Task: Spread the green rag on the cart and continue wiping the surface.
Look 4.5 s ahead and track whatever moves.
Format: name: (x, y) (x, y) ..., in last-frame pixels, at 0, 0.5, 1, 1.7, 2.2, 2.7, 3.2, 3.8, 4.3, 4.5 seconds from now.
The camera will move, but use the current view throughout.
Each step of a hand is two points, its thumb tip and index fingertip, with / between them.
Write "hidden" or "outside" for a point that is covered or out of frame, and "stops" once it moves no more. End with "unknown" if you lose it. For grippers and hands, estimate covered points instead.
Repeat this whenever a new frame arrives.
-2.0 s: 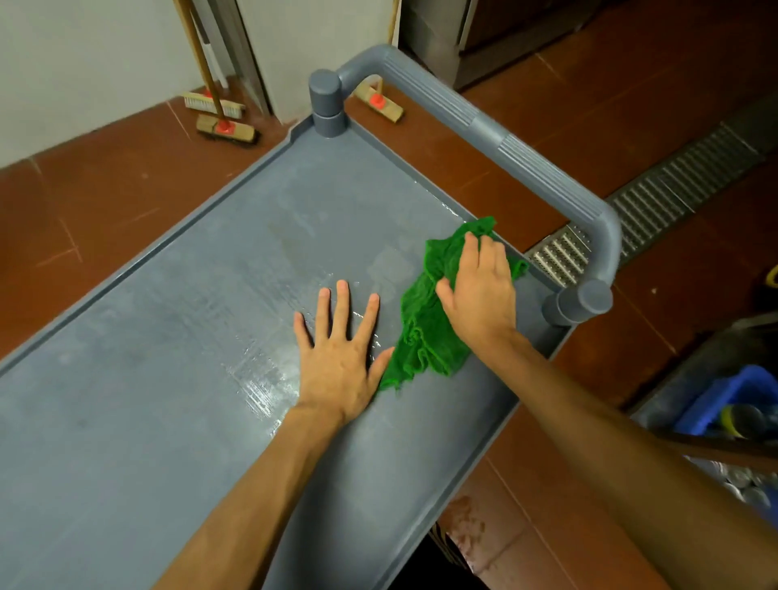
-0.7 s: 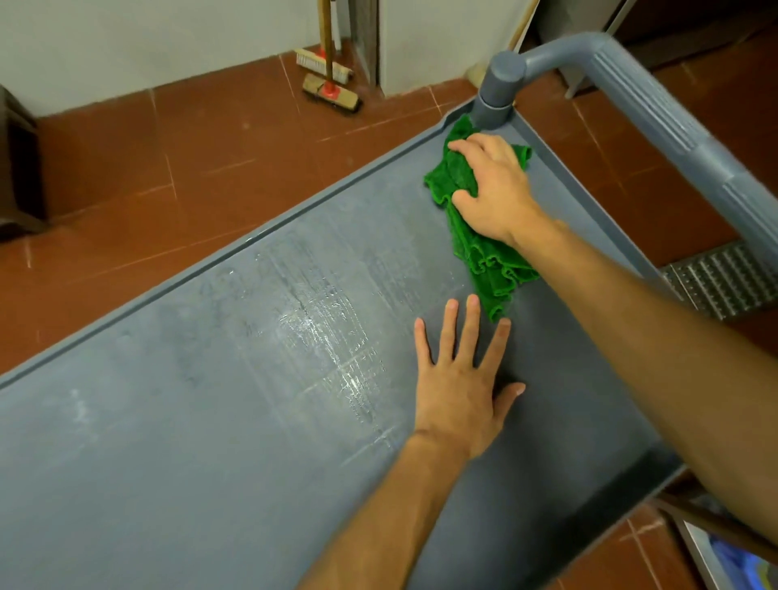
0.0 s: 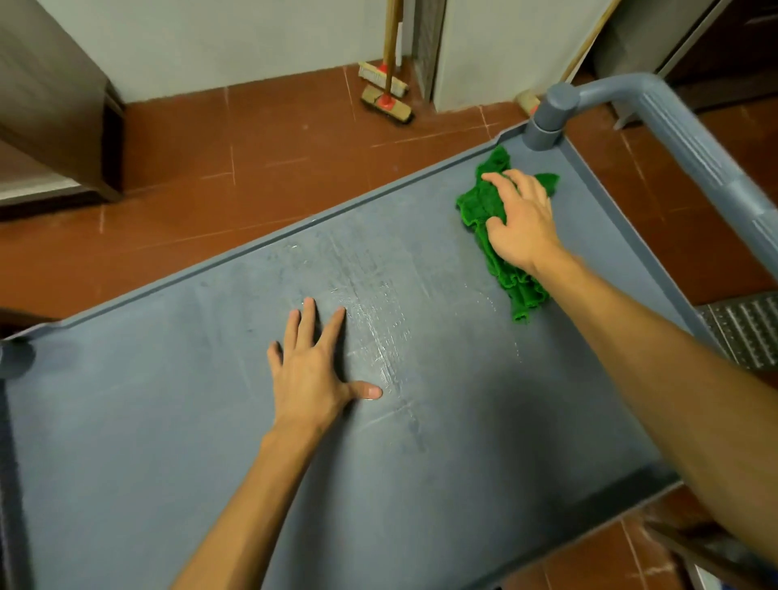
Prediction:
green rag: (506, 231) (428, 314) (408, 449) (434, 532) (510, 509) (505, 455) (492, 392) (481, 308) (470, 334) (462, 369)
left hand: (385, 393)/(336, 308) (385, 392)/(339, 305) (344, 471)/(364, 418) (381, 565)/(365, 572) (494, 519)/(472, 518) (466, 585)/(384, 433) (462, 556)/(375, 425) (457, 548)/(374, 423) (459, 554)/(374, 425) (458, 556)/(372, 430)
right hand: (494, 221)/(489, 176) (423, 346)/(395, 299) (403, 491)/(356, 450) (501, 501)/(492, 482) (605, 456)/(601, 435) (490, 457)/(552, 401) (476, 379)/(524, 335) (473, 287)/(515, 248) (480, 351)/(495, 326) (479, 397)/(492, 371)

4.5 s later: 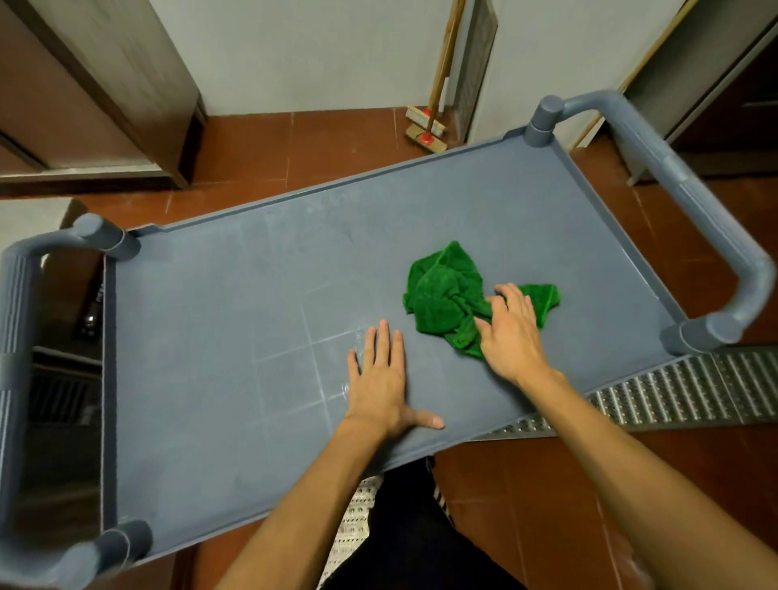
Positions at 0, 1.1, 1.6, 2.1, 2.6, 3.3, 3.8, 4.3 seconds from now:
green rag: (468, 300) (359, 381) (355, 400) (307, 298) (225, 236) (226, 238) (250, 235) (327, 216)
left hand: (449, 422)/(392, 327) (279, 417)/(282, 384) (329, 444)/(323, 382) (275, 293)/(255, 277) (159, 240)/(156, 227) (146, 235)/(101, 208) (168, 246)/(157, 219) (177, 238)/(156, 222)
right hand: (479, 322)/(492, 305) (357, 396)/(321, 371) (371, 433)/(370, 356) (342, 288)/(355, 250) (240, 220)/(226, 201) (225, 266)/(201, 248) (264, 257)/(233, 245) (349, 237)/(313, 225)

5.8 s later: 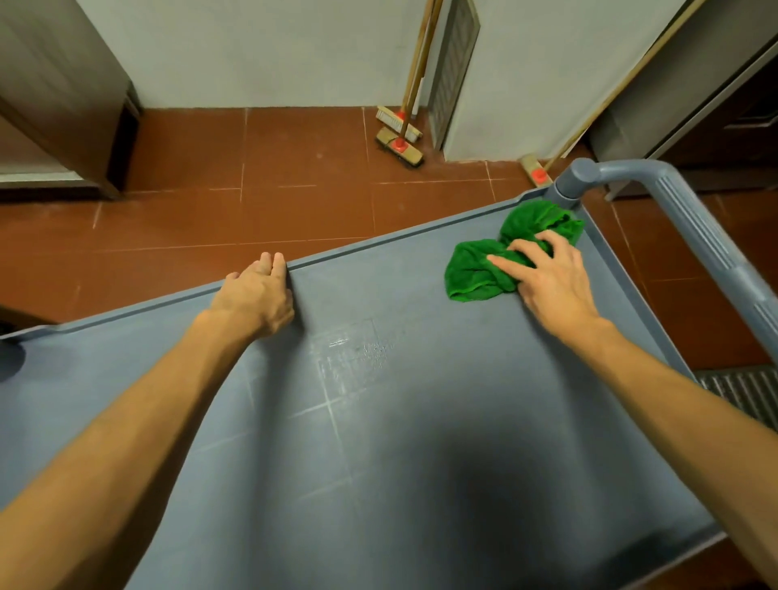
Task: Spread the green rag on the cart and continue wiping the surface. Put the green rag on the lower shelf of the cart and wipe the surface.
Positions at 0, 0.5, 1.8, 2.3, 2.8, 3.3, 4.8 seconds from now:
green rag: (513, 249) (558, 260) (281, 546) outside outside outside (349, 500)
left hand: (288, 288)/(273, 250) (283, 292)/(277, 251) (227, 456)/(262, 443) outside outside outside (216, 522)/(233, 490)
right hand: (535, 282)/(501, 256) (543, 280)/(534, 257) (264, 536)/(238, 547) outside outside outside (411, 561)/(407, 541)

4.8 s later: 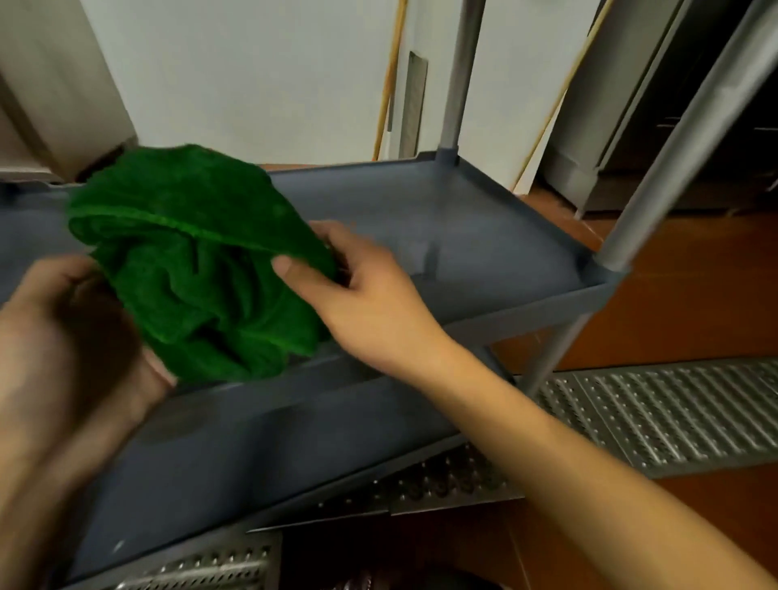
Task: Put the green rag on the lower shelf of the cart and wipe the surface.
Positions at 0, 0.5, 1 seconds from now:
green rag: (207, 262) (223, 182) (210, 205)
left hand: outside/(2, 275) (152, 121)/(214, 144) (88, 149)/(67, 123)
right hand: (290, 260)/(291, 239) (290, 53)/(270, 62) (310, 54)/(354, 86)

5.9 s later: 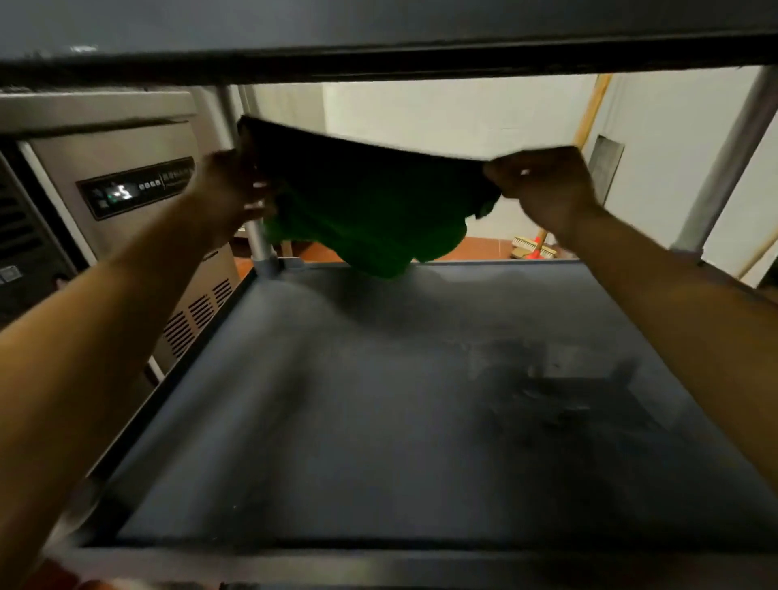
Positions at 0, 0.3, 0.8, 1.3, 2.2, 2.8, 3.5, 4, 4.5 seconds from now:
green rag: (368, 197) (358, 318) (362, 313) (361, 343) (390, 461) (399, 409) (389, 413) (372, 364) (289, 263)
left hand: (259, 147)/(282, 159) (273, 317)/(269, 322) (332, 344)/(322, 344) (326, 367)/(305, 389) (366, 471)/(337, 500) (343, 379)/(310, 358) (360, 415)/(342, 392) (325, 327)/(317, 325) (240, 235)/(250, 223)
right hand: (484, 166)/(488, 157) (430, 318)/(447, 329) (392, 341)/(394, 324) (399, 371)/(400, 361) (457, 476)/(524, 490) (441, 329)/(438, 310) (412, 416)/(405, 388) (392, 332)/(416, 348) (327, 232)/(322, 231)

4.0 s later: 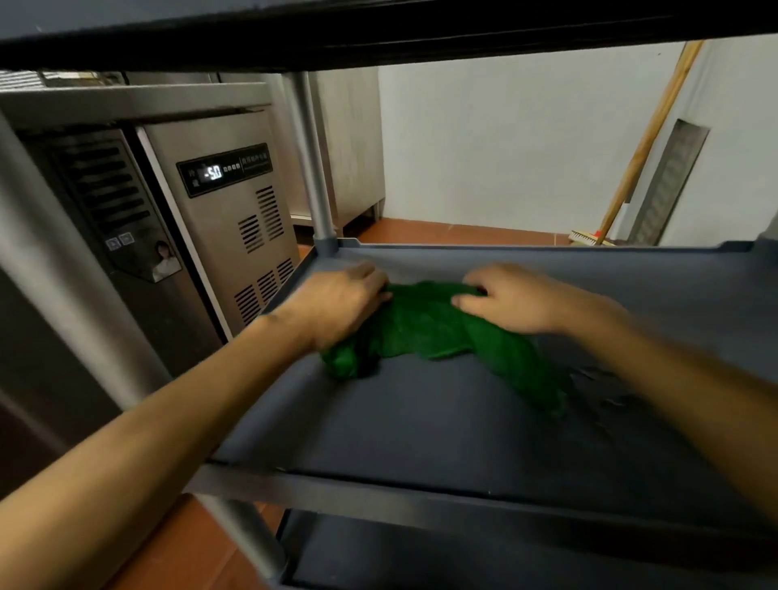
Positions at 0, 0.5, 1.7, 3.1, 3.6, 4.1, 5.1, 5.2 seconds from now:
green rag: (432, 328) (356, 235) (361, 359) (633, 393) outside outside (582, 234) (577, 270)
left hand: (391, 291)/(381, 290) (316, 207)/(324, 196) (330, 365)/(316, 369) (642, 401)/(622, 392) outside outside (537, 197)/(542, 186) (523, 247)/(531, 240)
right hand: (453, 300)/(475, 316) (393, 206)/(387, 206) (383, 369)/(333, 353) (714, 405)/(658, 387) outside outside (688, 195)/(684, 181) (662, 251)/(644, 237)

